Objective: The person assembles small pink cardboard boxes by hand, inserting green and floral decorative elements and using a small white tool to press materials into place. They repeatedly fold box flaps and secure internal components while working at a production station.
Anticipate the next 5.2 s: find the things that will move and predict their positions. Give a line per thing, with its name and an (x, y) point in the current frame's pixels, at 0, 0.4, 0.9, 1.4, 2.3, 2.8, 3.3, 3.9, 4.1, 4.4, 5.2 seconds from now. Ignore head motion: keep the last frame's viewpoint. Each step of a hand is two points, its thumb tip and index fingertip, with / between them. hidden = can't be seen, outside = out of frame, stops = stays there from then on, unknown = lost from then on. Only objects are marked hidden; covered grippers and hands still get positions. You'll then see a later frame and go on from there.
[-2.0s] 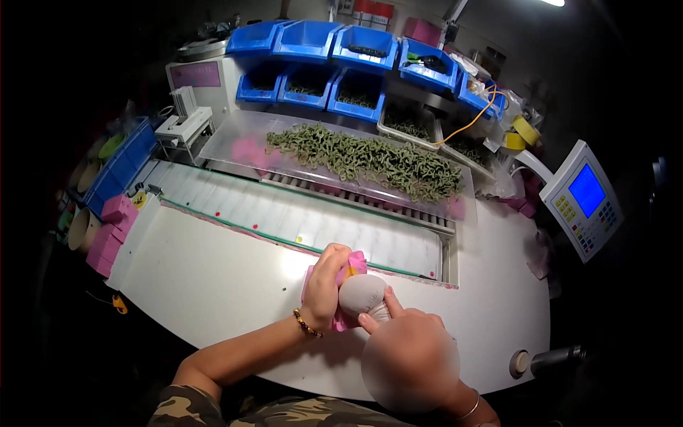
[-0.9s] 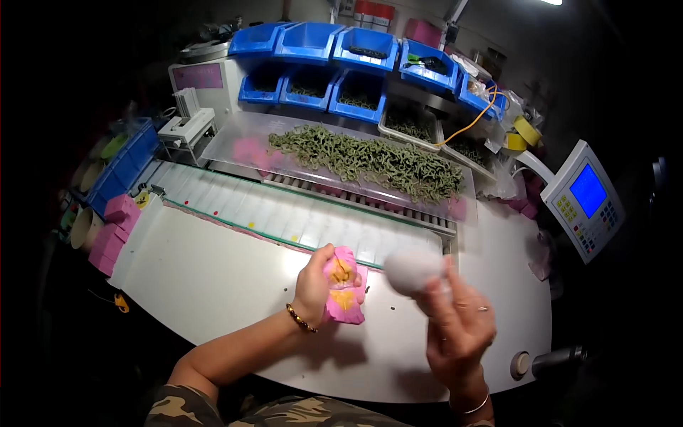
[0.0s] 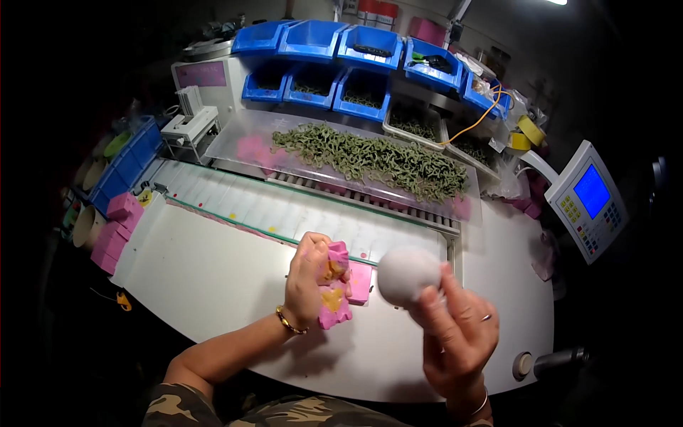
white cloth powder pouch: (420, 290) (418, 289) (443, 319) stops
pink rubber mold: (334, 285) (322, 252) (361, 277) (365, 317) (270, 197) (226, 187) stops
pink rubber mold: (360, 282) (360, 282) (360, 282) (360, 282) (355, 281) (380, 286) (353, 266) (359, 283) (355, 282) (365, 267) (338, 293)
small green wax piece: hidden hidden hidden hidden hidden hidden hidden hidden hidden (374, 270) (346, 284)
left hand: (322, 244)/(336, 251) (302, 224)/(326, 237) (352, 263)/(360, 260) (350, 334)/(363, 302) (281, 214)/(267, 194) (357, 281)/(376, 275) (352, 276)/(359, 246) (371, 320)/(379, 245) (365, 318)/(377, 248) (370, 300)/(360, 254) (345, 264)/(356, 269)
right hand: (415, 318)/(400, 294) (428, 315)/(412, 286) (392, 304)/(400, 266) (376, 324)/(383, 307) (349, 306)/(360, 258) (370, 311)/(392, 255) (524, 257)/(546, 233) (352, 310)/(368, 261) (360, 309)/(367, 265) (381, 279)/(386, 244) (334, 308)/(353, 255)

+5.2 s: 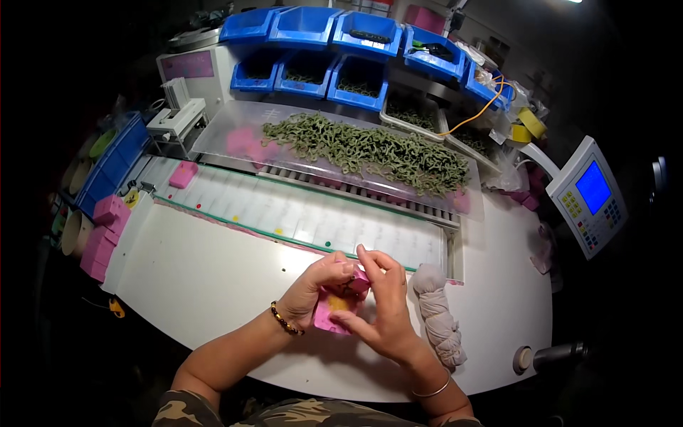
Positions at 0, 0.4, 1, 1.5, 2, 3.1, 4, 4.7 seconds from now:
pink rubber mold: (341, 299) (336, 303) (349, 311) (349, 306) (347, 301) (345, 308) stops
small green wax piece: (348, 286) (339, 296) (381, 279) (375, 281) (366, 283) (374, 279) stops
left hand: (346, 266)/(358, 270) (337, 261)/(340, 279) (362, 273)/(364, 270) (361, 281)/(359, 279) (362, 287)/(361, 280) (362, 286)/(363, 266) (359, 288)/(362, 274) (361, 290)/(363, 272)
right hand: (336, 312)/(355, 257) (344, 306)/(350, 287) (391, 277)/(391, 272) (380, 285)/(383, 275) (386, 288)/(390, 303) (386, 282)/(389, 284) stops

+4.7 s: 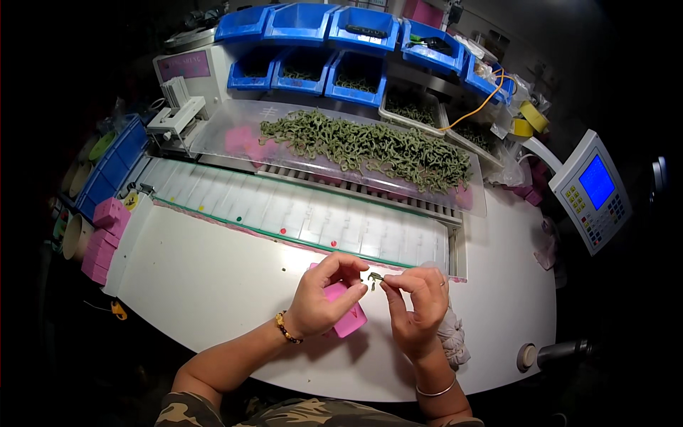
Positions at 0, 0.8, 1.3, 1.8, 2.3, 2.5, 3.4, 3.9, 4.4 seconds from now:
white cloth powder pouch: (449, 322) (449, 322) (449, 322) (449, 322) (437, 307) (456, 299) (421, 311) (433, 302) (439, 331)
pink rubber mold: (345, 309) (266, 153) (349, 312) (377, 329) (359, 310) (359, 316) (346, 321) (319, 266) (348, 330)
small green wax piece: (377, 278) (285, 116) hidden hidden hidden hidden hidden hidden hidden
left hand: (361, 289)/(363, 270) (283, 120)/(280, 114) (357, 230)/(359, 258) (375, 261)/(366, 275) (353, 249)/(364, 268) (355, 256)/(366, 275) (345, 250)/(344, 267) (289, 219)/(335, 236) (356, 294)/(358, 277)
right hand: (384, 283)/(391, 279) (375, 286)/(383, 277) (348, 311)/(360, 283) (372, 307)/(380, 278) (424, 324)/(439, 277) (449, 313)/(469, 269) (415, 335)/(402, 294) (443, 316)/(436, 282) (367, 306)/(377, 282)

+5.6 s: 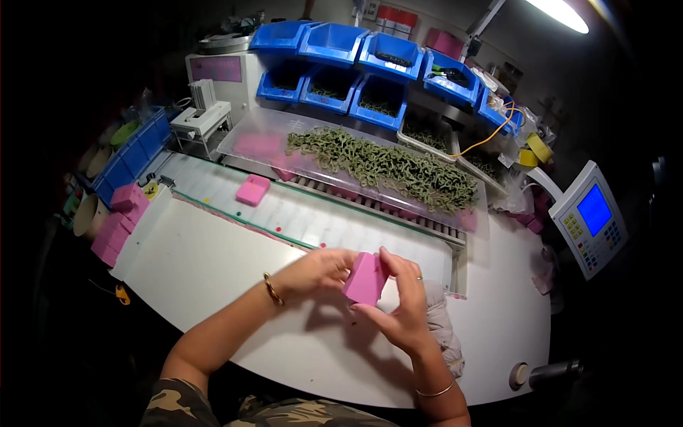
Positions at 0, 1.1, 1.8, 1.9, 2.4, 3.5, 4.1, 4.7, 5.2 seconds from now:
pink rubber mold: (365, 280) (360, 281) (353, 295) (352, 292) (365, 312) (364, 307) (362, 302) stops
small green wax piece: hidden (365, 271) (351, 294) (354, 294) (384, 283) (382, 290) (381, 291) (390, 276) (389, 279)
left hand: (354, 256)/(370, 261) (354, 256)/(365, 249) (348, 252)/(353, 274) (346, 246)/(354, 270) (382, 289)/(385, 277) (373, 295)/(376, 287) (371, 292)/(380, 283) (371, 288)/(375, 265) (371, 284)/(374, 270)
right hand: (358, 304)/(383, 251) (347, 314)/(357, 298) (357, 303)/(365, 291) (358, 307)/(364, 298) (393, 287)/(396, 280) (395, 293)/(396, 298) (390, 291)/(390, 292) (398, 288)/(404, 284) (396, 289)/(403, 284)

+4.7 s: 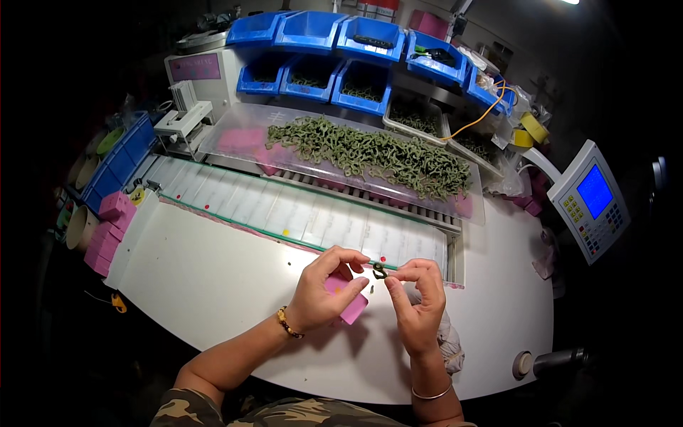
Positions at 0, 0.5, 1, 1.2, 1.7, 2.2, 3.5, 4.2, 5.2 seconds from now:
white cloth powder pouch: (447, 333) (447, 333) (447, 333) (447, 333) (447, 333) (447, 333) (384, 322) (409, 313) (427, 332)
pink rubber mold: (346, 299) (334, 300) (341, 310) (333, 311) (272, 163) (339, 304) (377, 336) (342, 310) (364, 363)
small green wax piece: (379, 270) (377, 273) (379, 275) (371, 276) (290, 124) hidden hidden hidden hidden
left hand: (360, 283)/(362, 259) (359, 279)/(361, 264) (362, 282)/(364, 274) (360, 281)/(361, 277) (289, 132)/(289, 131) (358, 241)/(359, 259) (355, 266)/(361, 263) (328, 246)/(334, 252) (358, 289)/(365, 275)
right hand: (387, 282)/(394, 278) (385, 283)/(392, 278) (388, 283)/(395, 278) (380, 287)/(387, 281) (372, 288)/(377, 280) (355, 304)/(353, 285) (406, 328)/(388, 300) (416, 334)/(395, 299) (372, 311)/(380, 292)

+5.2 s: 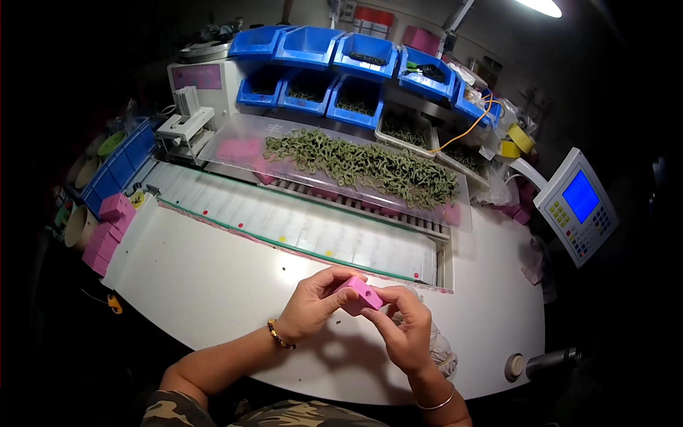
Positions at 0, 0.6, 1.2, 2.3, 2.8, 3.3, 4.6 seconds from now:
pink rubber mold: (360, 296) (343, 265) (266, 194) (200, 181) stops
pink rubber mold: hidden hidden hidden (456, 250) (399, 300) (356, 313) (383, 294)
pink rubber mold: (266, 176) (266, 176) (266, 176) (266, 176) (279, 184) (304, 189) (478, 216)
left hand: (351, 290)/(358, 278) (342, 281)/(339, 257) (276, 213)/(266, 196) (367, 295)/(362, 303) (291, 198)/(284, 186) (301, 199)/(294, 179) (368, 237)/(370, 214)
right hand: (365, 312)/(372, 294) (383, 292)/(379, 279) (449, 247)/(470, 229) (450, 252)/(458, 243) (387, 311)/(399, 275) (342, 323)/(347, 291) (362, 305)/(396, 273)

